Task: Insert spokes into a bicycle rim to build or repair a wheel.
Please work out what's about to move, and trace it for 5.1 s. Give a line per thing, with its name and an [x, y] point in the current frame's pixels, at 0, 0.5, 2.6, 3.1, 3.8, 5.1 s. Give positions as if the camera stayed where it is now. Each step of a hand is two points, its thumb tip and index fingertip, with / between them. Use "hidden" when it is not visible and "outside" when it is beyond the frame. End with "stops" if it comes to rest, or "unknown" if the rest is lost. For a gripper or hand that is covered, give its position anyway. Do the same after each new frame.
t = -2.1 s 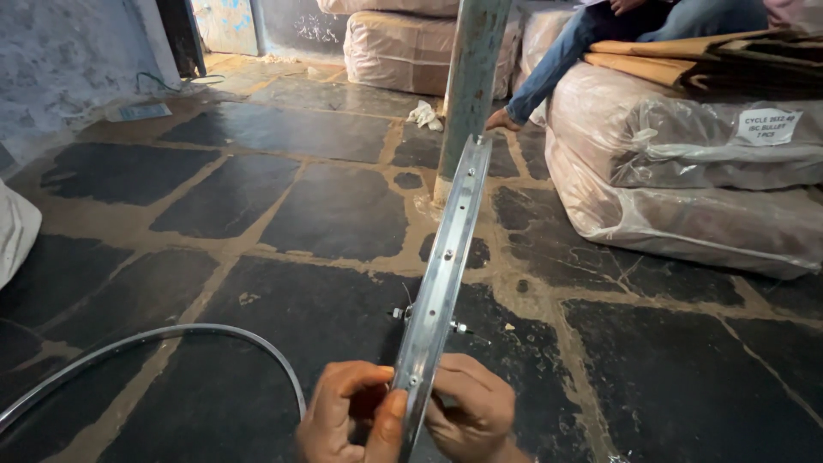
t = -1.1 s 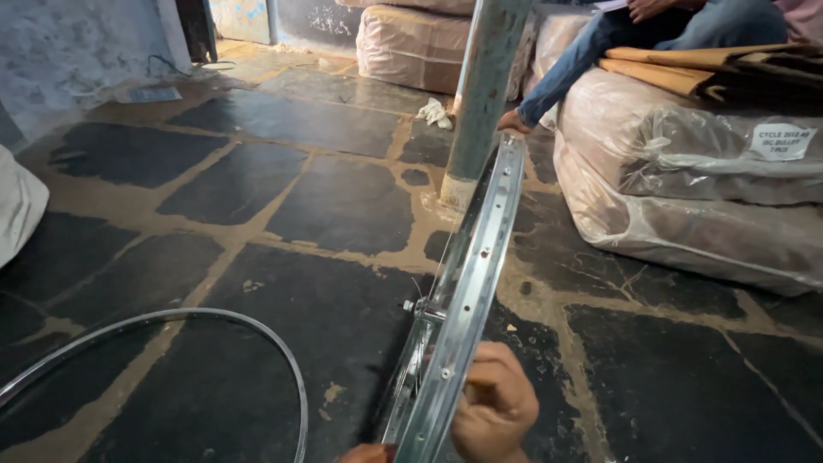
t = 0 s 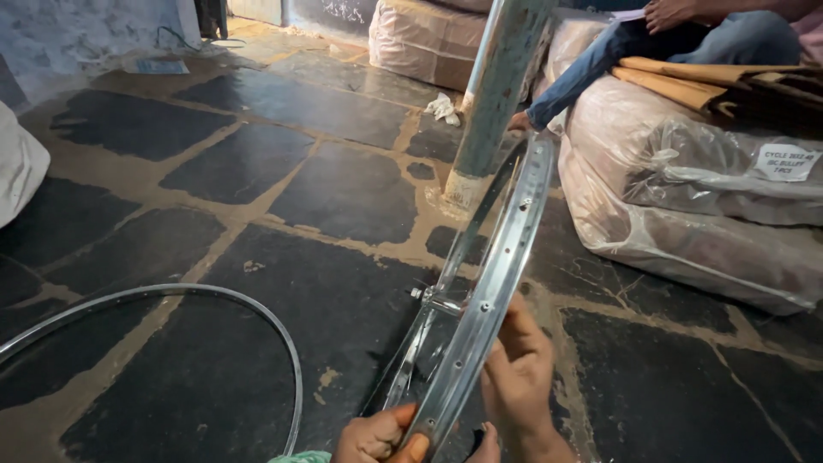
silver bicycle wheel with hub and spokes: [465, 293] [477, 295] [466, 291] [463, 287] [465, 302] [438, 315]
left hand: [421, 436]/[433, 409] [416, 439]/[417, 405] [452, 444]/[464, 408] [450, 439]/[458, 406] [463, 433]/[477, 402] unknown
right hand: [482, 317]/[486, 291] [484, 314]/[509, 316] unknown

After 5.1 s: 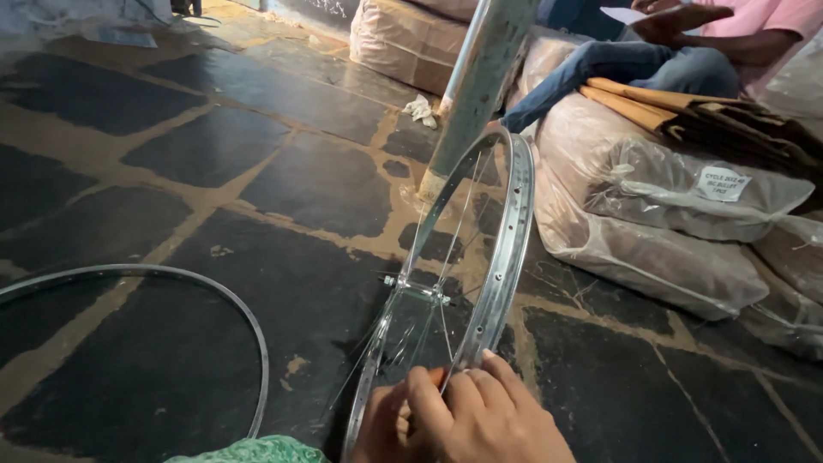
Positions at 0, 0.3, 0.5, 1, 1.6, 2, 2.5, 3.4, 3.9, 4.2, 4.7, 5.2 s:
silver bicycle wheel with hub and spokes: [444, 286] [448, 285] [447, 284] [460, 281] [464, 263] [454, 255] [457, 254] [460, 267] [463, 264] [467, 265] [466, 265] [435, 275]
right hand: [441, 398]/[434, 375] [435, 406]/[428, 377] [432, 410]/[422, 376] [426, 407]/[425, 388] [442, 356]/[424, 339] [406, 359]/[402, 340] [419, 362]/[417, 330] [422, 356]/[413, 339] [419, 371]/[424, 362] [414, 378]/[411, 354] [418, 367]/[434, 363] [419, 419]/[441, 402]

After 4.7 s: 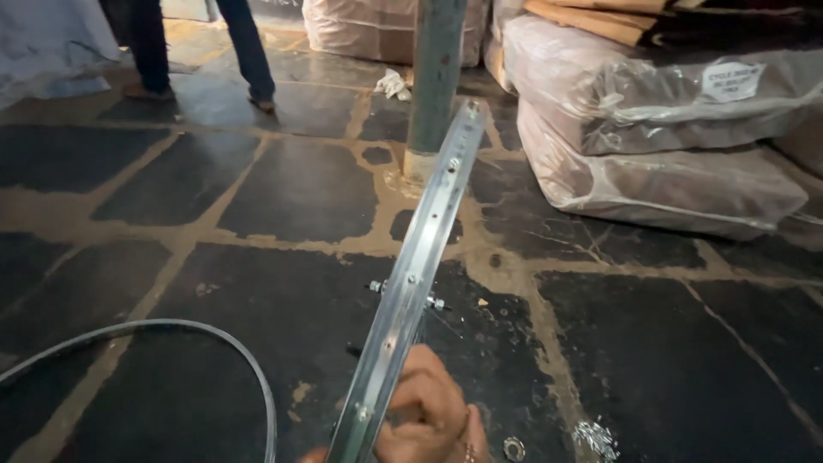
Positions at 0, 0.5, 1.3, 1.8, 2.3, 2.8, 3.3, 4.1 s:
silver bicycle wheel with hub and spokes: [409, 283] [402, 287] [425, 279] [435, 286] [440, 286] [434, 286] [431, 285] [439, 280]
right hand: [364, 420]/[384, 411] [426, 439]/[448, 416] [474, 382]/[477, 367] [495, 404]/[490, 377] [411, 417]/[410, 350] [395, 380]/[414, 349] [403, 375]/[437, 339] [398, 443]/[402, 411]

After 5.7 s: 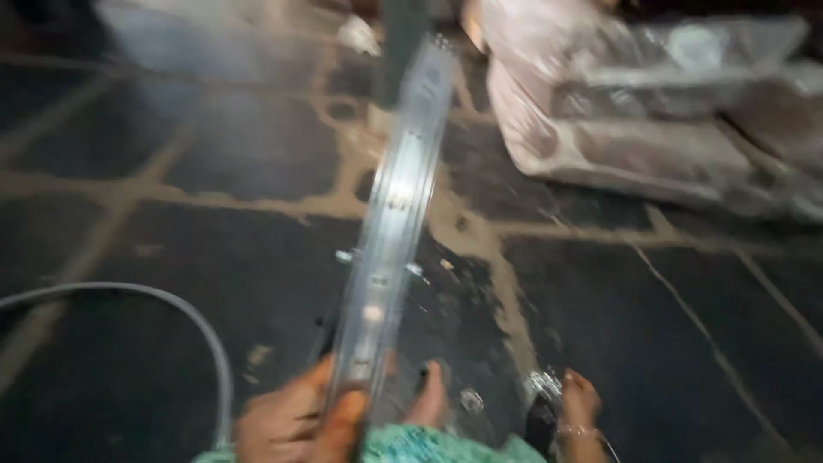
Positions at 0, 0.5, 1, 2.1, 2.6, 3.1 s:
silver bicycle wheel with hub and spokes: hidden hidden [367, 237] [338, 286] [350, 268] [354, 274]
right hand: [559, 372]/[559, 369] [521, 401]/[537, 400] [529, 404]/[534, 402] [364, 408]/[341, 361] [374, 400]/[358, 355] [378, 414]/[377, 362]

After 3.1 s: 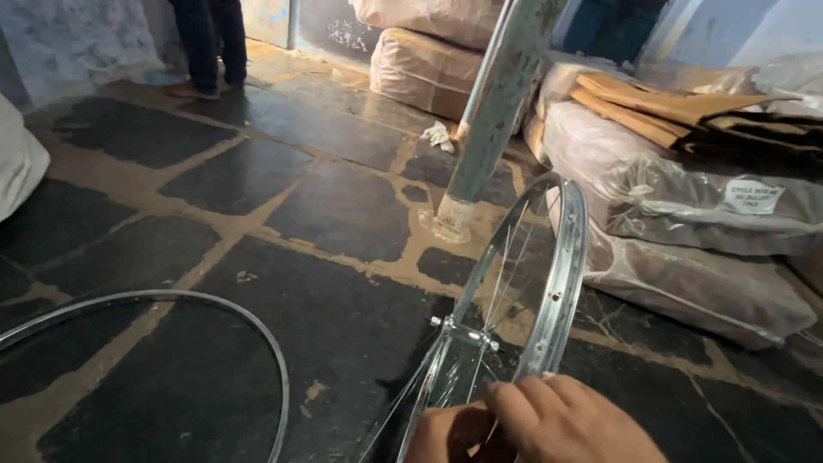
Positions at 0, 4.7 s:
silver bicycle wheel with hub and spokes: [499, 319] [509, 305]
left hand: [511, 432]/[506, 429] [464, 388]/[452, 390]

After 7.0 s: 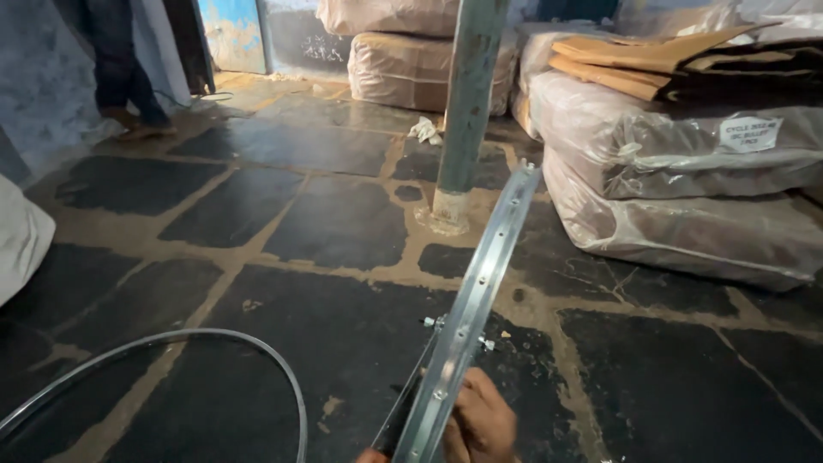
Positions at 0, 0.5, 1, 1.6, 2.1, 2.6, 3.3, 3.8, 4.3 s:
silver bicycle wheel with hub and spokes: [469, 315] [459, 323] [465, 315] [461, 308] [465, 300] [472, 316] [477, 310] [410, 319] [379, 323]
right hand: [443, 404]/[435, 383] [428, 391]/[441, 382] [457, 355]/[451, 337] [454, 341]/[466, 328] [434, 325]/[453, 315] [471, 337]/[466, 313] [498, 329]/[514, 309] outside outside

